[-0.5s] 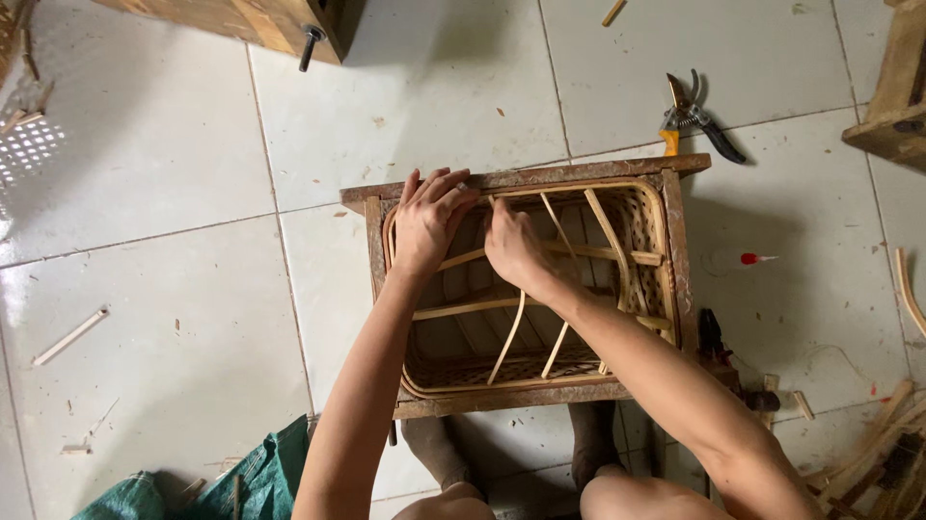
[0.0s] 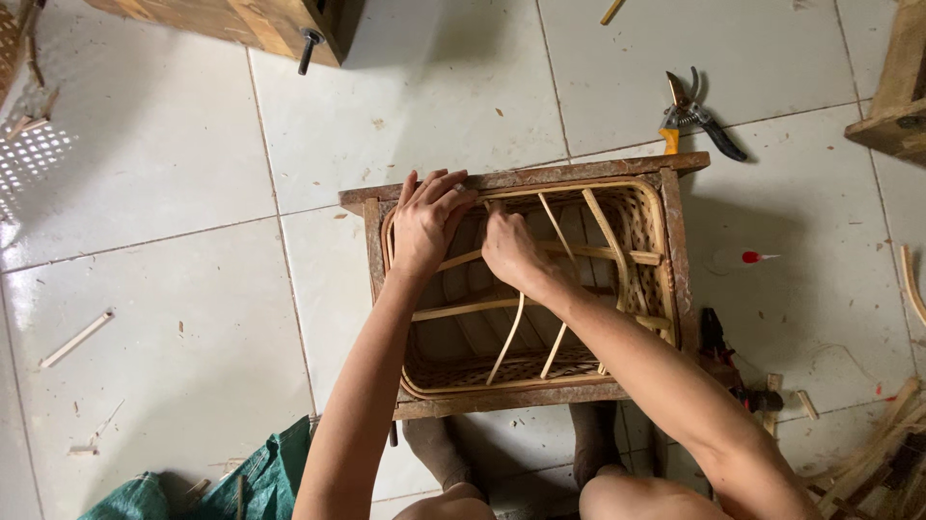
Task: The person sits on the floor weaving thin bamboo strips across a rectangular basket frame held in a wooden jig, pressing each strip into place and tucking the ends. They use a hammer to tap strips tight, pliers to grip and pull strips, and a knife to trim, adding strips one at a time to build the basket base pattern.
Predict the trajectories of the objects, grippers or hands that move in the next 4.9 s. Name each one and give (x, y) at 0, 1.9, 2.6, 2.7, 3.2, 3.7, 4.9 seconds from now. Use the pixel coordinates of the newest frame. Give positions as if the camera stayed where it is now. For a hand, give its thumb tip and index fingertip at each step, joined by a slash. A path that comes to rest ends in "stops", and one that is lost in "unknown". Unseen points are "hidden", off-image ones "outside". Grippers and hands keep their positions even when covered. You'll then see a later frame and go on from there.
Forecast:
thin bamboo strip: hidden (694, 255) (451, 291) (459, 291) (468, 292) (464, 301) (464, 301)
left hand: (469, 202)/(470, 191) (399, 181)/(398, 173) (414, 201)/(409, 194) (414, 201)/(410, 194) (411, 203)/(411, 195) (364, 247)/(356, 215) (360, 351)/(368, 324)
right hand: (491, 226)/(489, 221) (789, 86)/(715, 90) (421, 187)/(417, 201) (419, 192)/(420, 207) (428, 219)/(429, 209) (683, 238)/(670, 213) (714, 367)/(734, 365)

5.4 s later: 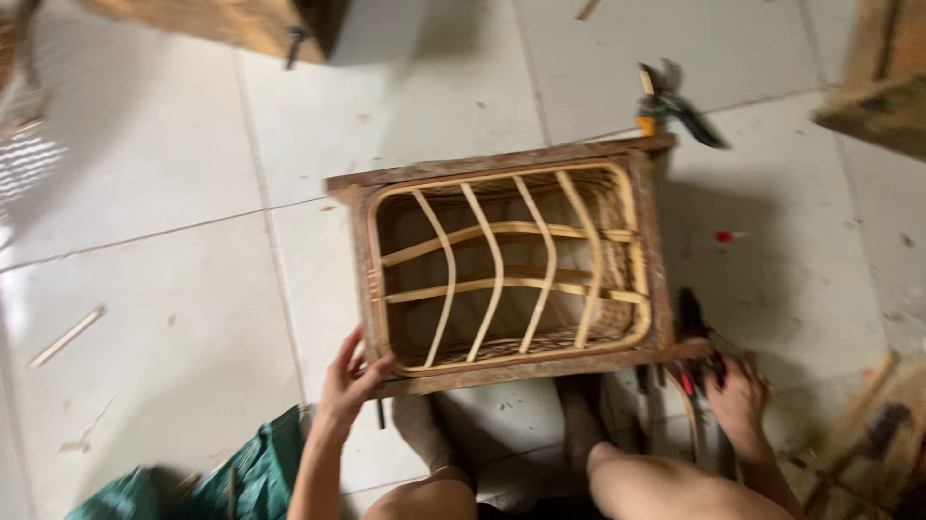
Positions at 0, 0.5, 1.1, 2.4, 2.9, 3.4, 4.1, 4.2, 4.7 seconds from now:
dark hammer: (718, 370) (718, 370) (718, 370) (864, 449) (605, 427) (554, 424) (401, 377) (397, 355) (418, 210)
left hand: (387, 364)/(366, 325) (419, 407)/(425, 382) (429, 401)/(458, 378) (406, 394)/(421, 363) (412, 385)/(423, 354) (392, 366)/(381, 339) (336, 325)/(369, 303) (378, 329)/(374, 304) (398, 334)/(374, 301)
right hand: (701, 357)/(718, 343) (704, 388)/(727, 365) (625, 408)/(650, 386) (781, 447)/(777, 447) (579, 395)/(578, 367) (550, 394)/(541, 369) (446, 354)/(436, 331) (439, 330)/(433, 311) (430, 211)/(436, 207)

